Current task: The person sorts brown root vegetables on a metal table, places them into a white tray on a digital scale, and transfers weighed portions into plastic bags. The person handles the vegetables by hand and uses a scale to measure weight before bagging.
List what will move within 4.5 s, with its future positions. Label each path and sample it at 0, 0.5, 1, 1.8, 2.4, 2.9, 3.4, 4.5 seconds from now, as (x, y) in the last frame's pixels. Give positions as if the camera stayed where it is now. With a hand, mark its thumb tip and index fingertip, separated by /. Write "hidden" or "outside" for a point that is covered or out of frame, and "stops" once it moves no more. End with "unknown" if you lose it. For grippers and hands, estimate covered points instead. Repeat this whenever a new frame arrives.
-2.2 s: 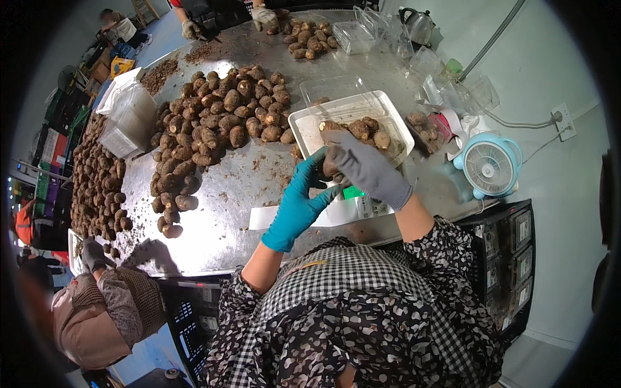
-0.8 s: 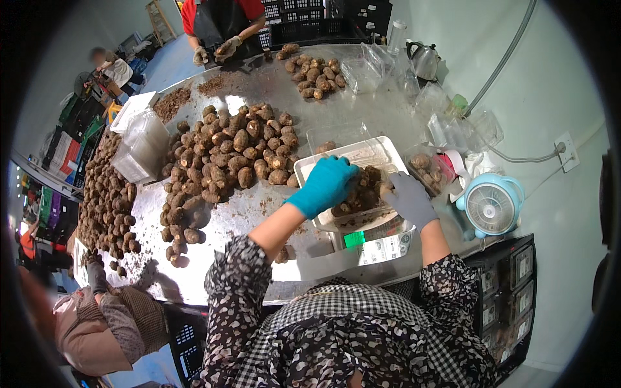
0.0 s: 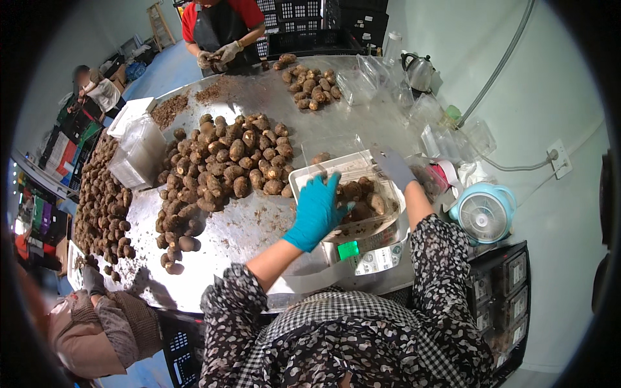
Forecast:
clear clamshell box of taro: (359, 199) (355, 196) (354, 195) (357, 203) (359, 198) (356, 202) (362, 203) (379, 219)
left hand: (347, 203)/(339, 177) (340, 202)/(339, 194) (335, 197)/(329, 178) (305, 204)/(302, 185) (334, 220)/(328, 204) (337, 225)/(331, 217) (344, 254)/(341, 241) (379, 249)/(346, 195)
right hand: (372, 152)/(375, 150) (371, 138)/(368, 140) (380, 141)/(372, 143) (393, 184)/(390, 163) (401, 200)/(397, 190) (399, 211)/(391, 201) (349, 237)/(342, 224) (381, 256)/(400, 227)

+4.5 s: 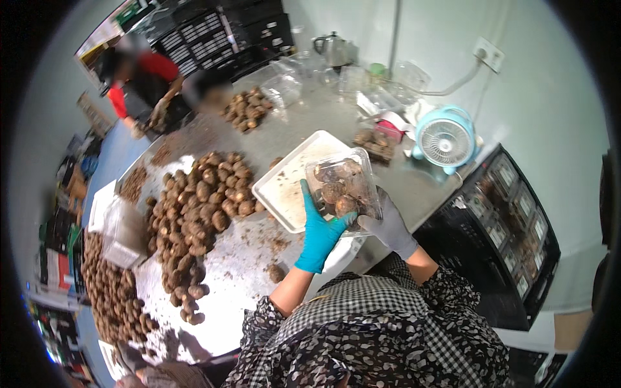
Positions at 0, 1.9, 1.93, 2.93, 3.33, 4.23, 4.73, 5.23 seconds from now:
clear clamshell box of taro: (343, 189) (311, 184) (311, 184) (311, 184) (311, 184) (311, 187) (318, 185) (321, 179)
long white strip of labels: (340, 252) (373, 239) (374, 238) (364, 241) (350, 263) (336, 261) stops
white and green label sticker: hidden (371, 245) (371, 245) (367, 242) (338, 189) (309, 182) (308, 180) (321, 181)
left hand: (354, 215)/(304, 182) (368, 222)/(374, 221) (369, 222)/(376, 221) (353, 226)/(363, 225) (357, 246)/(355, 241) (291, 231)/(290, 225) (337, 208)/(327, 181) (323, 199)/(298, 179)
right hand: (359, 220)/(365, 187) (375, 247)/(373, 241) (376, 247)/(374, 241) (372, 246)/(368, 242) (343, 178)/(343, 170) (309, 178)/(309, 155) (337, 160)/(343, 148) (345, 187)/(345, 165)

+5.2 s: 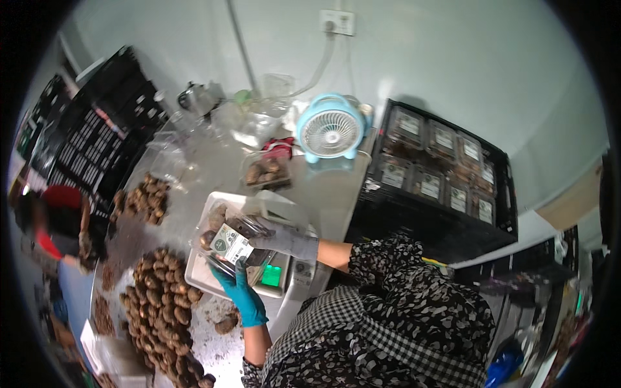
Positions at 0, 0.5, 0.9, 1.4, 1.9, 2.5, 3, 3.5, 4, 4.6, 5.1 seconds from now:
clear clamshell box of taro: (231, 241) (464, 165) (499, 188) (493, 166) hidden hidden hidden hidden hidden hidden hidden
clear plastic clamshell box: (167, 163) (167, 163) (167, 163) (167, 163) (167, 163) (167, 163) (171, 157) (181, 214) (169, 231) stops
clear plastic clamshell box: hidden hidden hidden hidden hidden hidden hidden (189, 131) (193, 131) (209, 234) (192, 254)
white and green label sticker: (231, 243) (467, 161) (501, 181) (494, 165) hidden hidden hidden hidden hidden hidden hidden
left hand: (240, 260)/(213, 251) (256, 245)/(258, 232) (212, 257)/(215, 244) (201, 268)/(203, 255) (200, 294)/(202, 283) (204, 347)/(202, 339) (213, 368)/(213, 363) (205, 348)/(204, 342) (211, 367)/(211, 362) (205, 339)/(205, 332) (217, 336)/(216, 328)
right hand: (253, 239)/(245, 215) (476, 179)/(475, 173) (508, 187)/(508, 190) (494, 178)/(494, 179) (418, 138)/(417, 134) (190, 177)/(191, 175) (179, 143)/(178, 135) (213, 169)/(209, 172) (192, 131)/(193, 133) (246, 198)/(242, 199) (241, 243)/(212, 234)

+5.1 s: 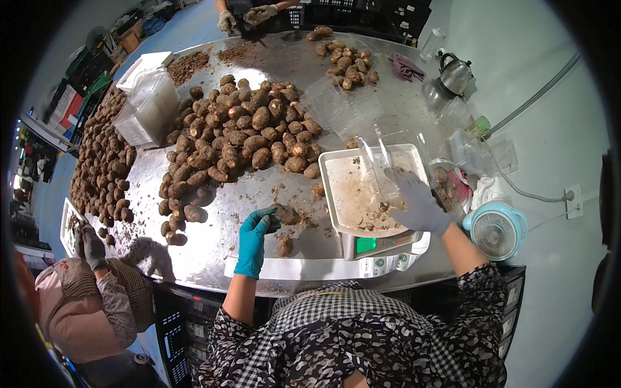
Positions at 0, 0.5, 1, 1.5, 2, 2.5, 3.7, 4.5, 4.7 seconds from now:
clear plastic clamshell box: (388, 175) (373, 184) (378, 189) (382, 196) (376, 191) (375, 190) (382, 194) (377, 197) (377, 197)
elongated brown taro: (286, 214) (286, 214) (294, 218) (367, 197) (380, 184) (380, 184) (379, 186) (375, 192) (375, 192)
small round brown taro: (284, 245) (284, 245) (284, 245) (283, 244) (282, 242) (280, 240) hidden (341, 229) (337, 233)
left hand: (268, 216)/(274, 210) (267, 224)/(267, 205) (295, 233)/(294, 202) (359, 217)/(364, 184) (295, 244)/(286, 215) (279, 246)/(275, 223) (378, 202)/(383, 171) (321, 217)/(343, 210) (320, 226)/(336, 221)
right hand: (393, 206)/(390, 172) (393, 222)/(388, 219) (397, 225)/(389, 214) (389, 229)/(389, 229) (408, 219)/(398, 203) (402, 193)/(407, 177) (406, 192)/(411, 174) (342, 245)/(345, 219) (339, 247)/(341, 222)

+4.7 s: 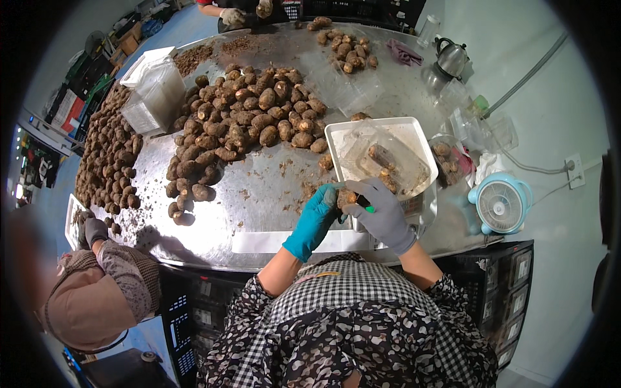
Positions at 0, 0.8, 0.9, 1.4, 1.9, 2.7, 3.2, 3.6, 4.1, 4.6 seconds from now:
small round brown taro: (346, 199) (334, 210) (332, 208) (333, 211) (332, 203) (333, 204) (335, 203) (330, 203) (328, 200) (320, 203)
left hand: (330, 191)/(345, 188) (323, 195)/(332, 198) (322, 194)/(331, 196) (326, 199)/(332, 199) (324, 196)/(334, 188) (321, 195)/(335, 193) (322, 197)/(333, 192) (315, 194)/(336, 193) (314, 197)/(327, 186) (308, 200)/(326, 189)
right hand: (349, 210)/(351, 184) (344, 212)/(341, 204) (342, 213)/(341, 203) (342, 211)/(343, 207) (344, 201)/(347, 201) (344, 201)/(347, 205) (343, 205)/(347, 204) (343, 203)/(343, 203) stops

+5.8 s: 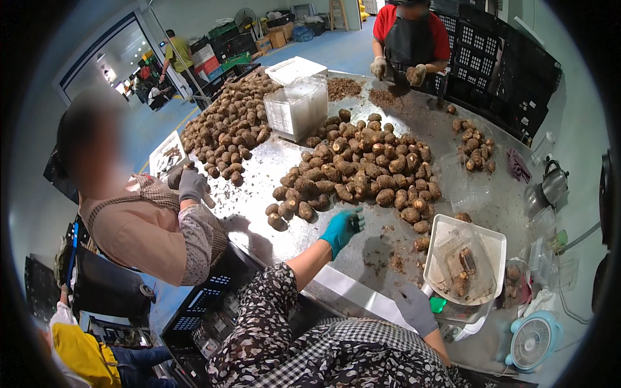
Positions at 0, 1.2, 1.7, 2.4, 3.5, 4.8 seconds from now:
large long brown taro: hidden hidden hidden (393, 251) (451, 260) (451, 260)
oval brown taro: hidden (362, 219) (382, 235) (382, 235) (382, 237) (402, 280)
small brown taro: hidden hidden (385, 221) (385, 221) (385, 221) (422, 283)
left hand: (355, 210)/(361, 206) (361, 231)/(355, 222) (372, 198)/(366, 172) (390, 251)/(396, 245) (375, 243)/(378, 224) (400, 260)/(410, 273)
right hand: (396, 295)/(397, 292) (390, 282)/(391, 275) (397, 282)/(392, 281) (401, 270)/(406, 262) (477, 268)/(478, 259) (413, 287)/(430, 276)

